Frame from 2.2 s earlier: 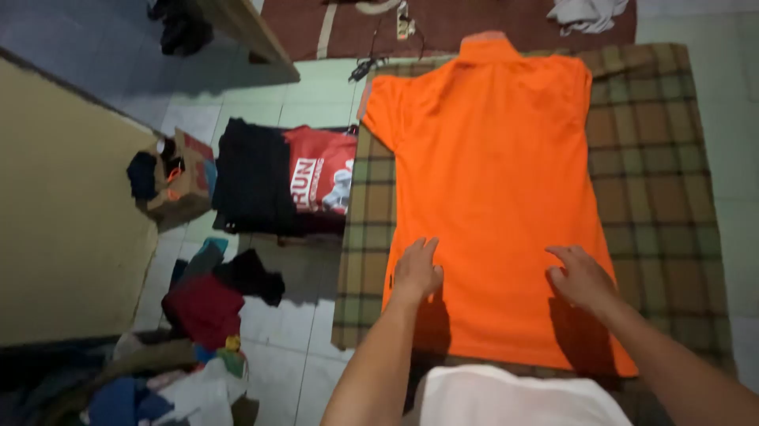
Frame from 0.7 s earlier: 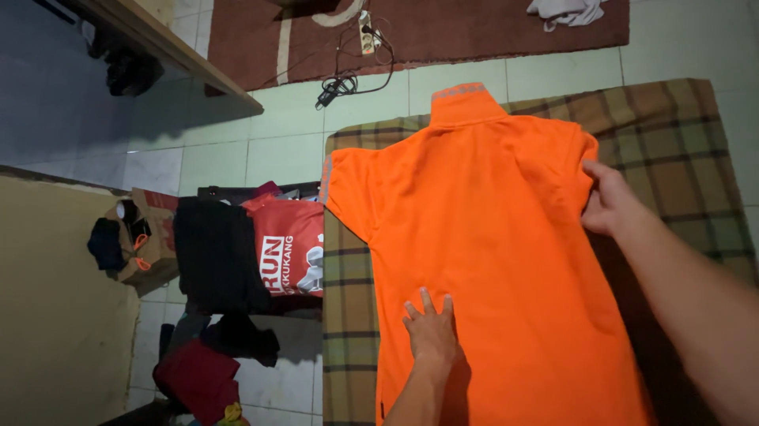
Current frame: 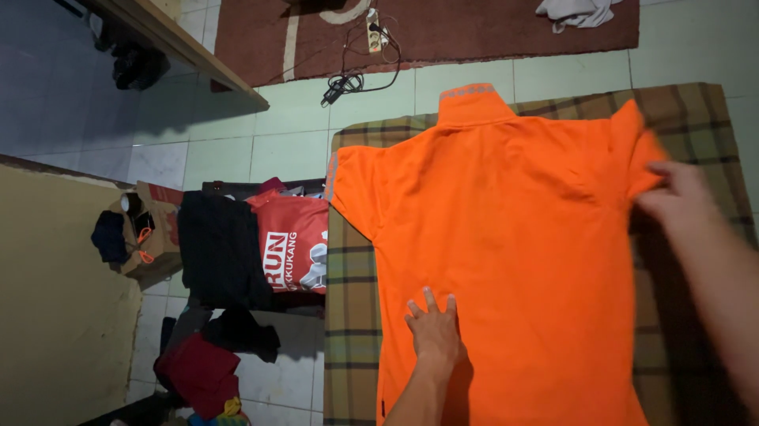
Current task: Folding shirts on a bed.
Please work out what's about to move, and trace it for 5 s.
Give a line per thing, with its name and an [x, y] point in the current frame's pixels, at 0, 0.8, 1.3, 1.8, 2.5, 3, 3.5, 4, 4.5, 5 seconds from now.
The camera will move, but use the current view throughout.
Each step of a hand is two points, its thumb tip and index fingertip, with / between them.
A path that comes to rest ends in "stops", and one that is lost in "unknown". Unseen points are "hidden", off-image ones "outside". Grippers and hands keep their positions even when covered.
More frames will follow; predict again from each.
orange polo shirt: [498, 263] [498, 264] [498, 264] [493, 269] [506, 272] [505, 263] [493, 268] [491, 244] [485, 235] [489, 231]
left hand: [452, 342]/[448, 294] [450, 345]/[447, 295] [457, 354]/[449, 296] [402, 331]/[381, 315] [390, 325]/[385, 328] [392, 328]/[394, 328] [373, 282]/[352, 271] [374, 203]/[369, 207] [340, 156]/[344, 149] [432, 214]/[435, 189]
right hand: [645, 179]/[641, 172] [592, 174]/[597, 173] [612, 319]/[625, 306] [607, 343]/[616, 354] [630, 334]/[646, 324] [637, 342]/[649, 352] [494, 311]/[507, 266] [450, 311]/[467, 257] stops

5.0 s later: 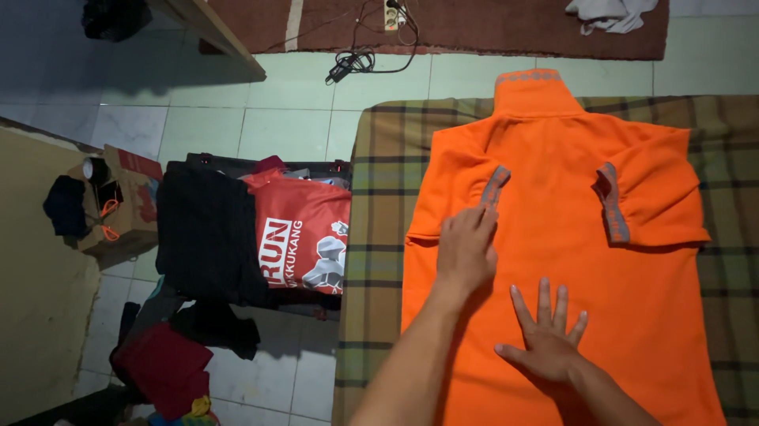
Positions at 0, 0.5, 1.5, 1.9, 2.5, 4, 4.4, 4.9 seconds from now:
orange polo shirt: [549, 266] [551, 267] [542, 293] [541, 296] [538, 297] [535, 302] [538, 311] [549, 298]
left hand: [486, 243]/[495, 214] [470, 285]/[461, 246] outside/[412, 407] outside outside outside outside [406, 344]/[403, 343]
right hand: [497, 351]/[514, 289] [497, 354]/[516, 291] outside outside outside outside outside [755, 385]/[725, 370]

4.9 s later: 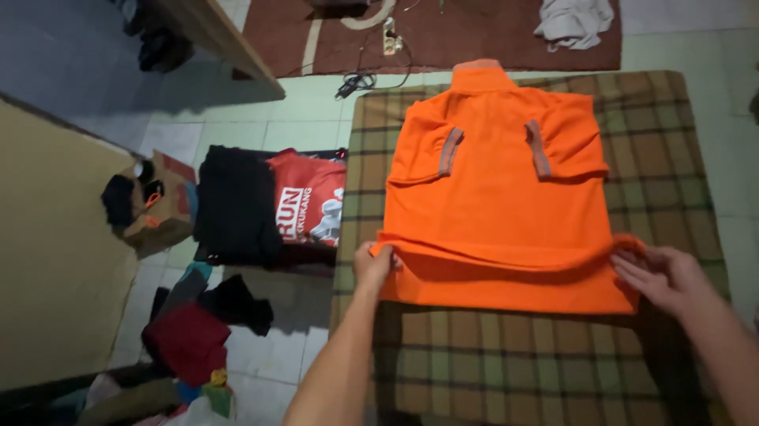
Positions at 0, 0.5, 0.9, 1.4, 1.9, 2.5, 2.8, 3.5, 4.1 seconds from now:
orange polo shirt: [498, 207] [494, 187] [494, 185] [495, 197] [498, 222] [501, 236] [502, 238] [497, 263] [495, 261]
left hand: [390, 245]/[388, 246] [401, 241]/[383, 218] [391, 259]/[383, 254] [378, 271]/[381, 285] [380, 298]/[382, 314] [385, 321]/[380, 334] [385, 325]/[381, 336] [378, 355]/[370, 353] [401, 282]/[392, 254]
right hand: [648, 252]/[630, 248] [596, 243]/[608, 217] [602, 271]/[616, 266] [621, 295]/[621, 303] [621, 328]/[620, 333] [620, 343]/[624, 343] [623, 348]/[630, 351] [616, 377]/[620, 367] [563, 274]/[562, 237]

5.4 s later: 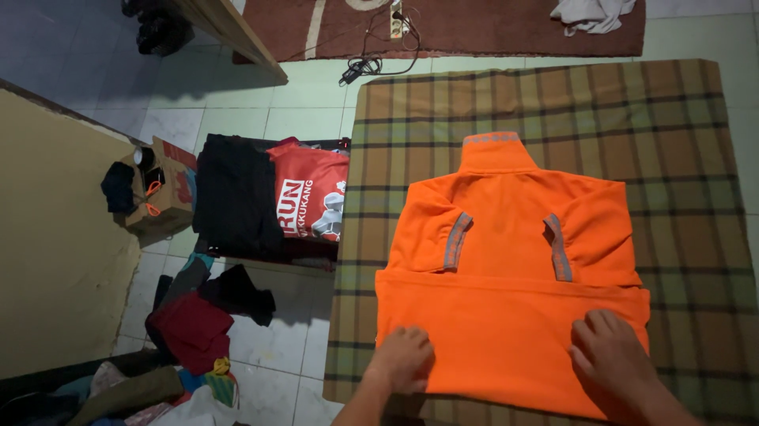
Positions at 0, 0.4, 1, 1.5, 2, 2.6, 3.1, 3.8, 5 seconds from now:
orange polo shirt: [510, 284] [510, 284] [509, 268] [511, 250] [505, 222] [500, 221] [506, 224] [513, 225] [516, 232]
left hand: [425, 381]/[423, 349] [420, 387]/[421, 379] [417, 334]/[418, 329] [419, 272]/[407, 269] [404, 177]/[394, 180] [440, 276]/[439, 246] [477, 240]/[480, 209] [441, 220]/[414, 192] [379, 270]/[379, 268]
right hand: [571, 351]/[575, 329] [556, 398]/[567, 374] [579, 376]/[571, 356] [581, 314]/[590, 275] [620, 194]/[636, 183] [529, 275]/[530, 239] [478, 255]/[480, 221] [559, 226]/[581, 194] [646, 292]/[650, 289]

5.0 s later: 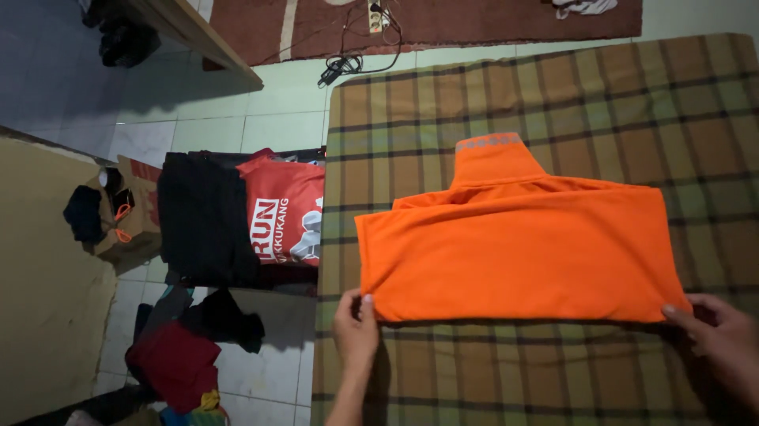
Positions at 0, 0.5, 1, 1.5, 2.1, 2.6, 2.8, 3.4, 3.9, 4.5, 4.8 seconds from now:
orange polo shirt: [518, 246] [517, 261] [523, 262] [521, 244] [533, 238] [524, 241] [523, 243] [538, 257] [519, 274] [513, 327] [522, 322]
left hand: [368, 296]/[367, 293] [353, 295]/[356, 292] [419, 255]/[414, 228] [431, 192]/[420, 197] [493, 231]/[486, 198] [448, 231]/[430, 198] [428, 230]/[405, 202] [500, 299]/[491, 316] [499, 298]/[483, 284] [436, 297]/[408, 282] [444, 276]/[397, 253]
right hand: [668, 308]/[672, 303] [684, 319]/[681, 311] [577, 252]/[581, 222] [592, 197]/[597, 188] [487, 237]/[482, 202] [582, 203]/[601, 170] [584, 207]/[605, 176] [535, 214]/[563, 184] [568, 259]/[561, 252] [581, 306]/[564, 292] [605, 314]/[620, 276]

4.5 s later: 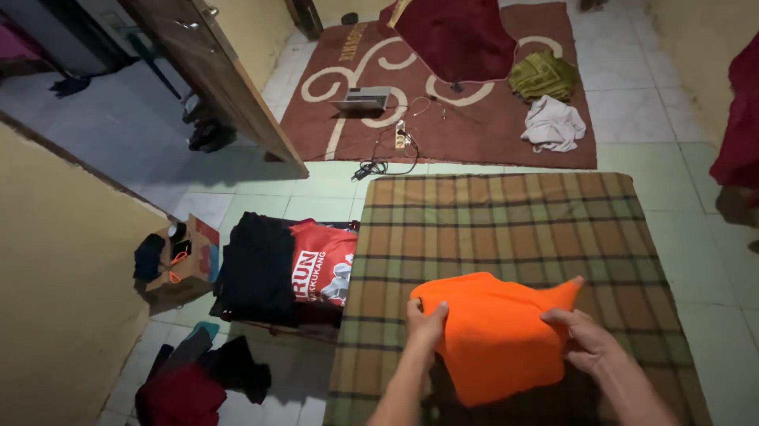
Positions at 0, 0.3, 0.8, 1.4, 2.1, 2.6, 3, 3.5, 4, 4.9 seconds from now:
orange polo shirt: [498, 331] [503, 324] [520, 321] [493, 351] [500, 361] [508, 362] [505, 365] [507, 368] [507, 376] [508, 368]
left hand: [444, 302]/[425, 296] [451, 282]/[420, 271] [479, 263]/[450, 240] [457, 376]/[456, 367] [451, 377]/[450, 377] [475, 382]/[468, 375] [473, 409]/[472, 384] [464, 404]/[453, 398] [465, 394]/[452, 400] [484, 393]/[488, 356]
right hand: [543, 315]/[535, 311] [558, 319]/[572, 303] [583, 303]/[588, 292] [561, 413]/[571, 394] [542, 392]/[545, 394] [552, 401]/[552, 398] [547, 383]/[549, 375] [557, 355]/[559, 360] [549, 389]/[549, 392] [551, 359]/[548, 348]

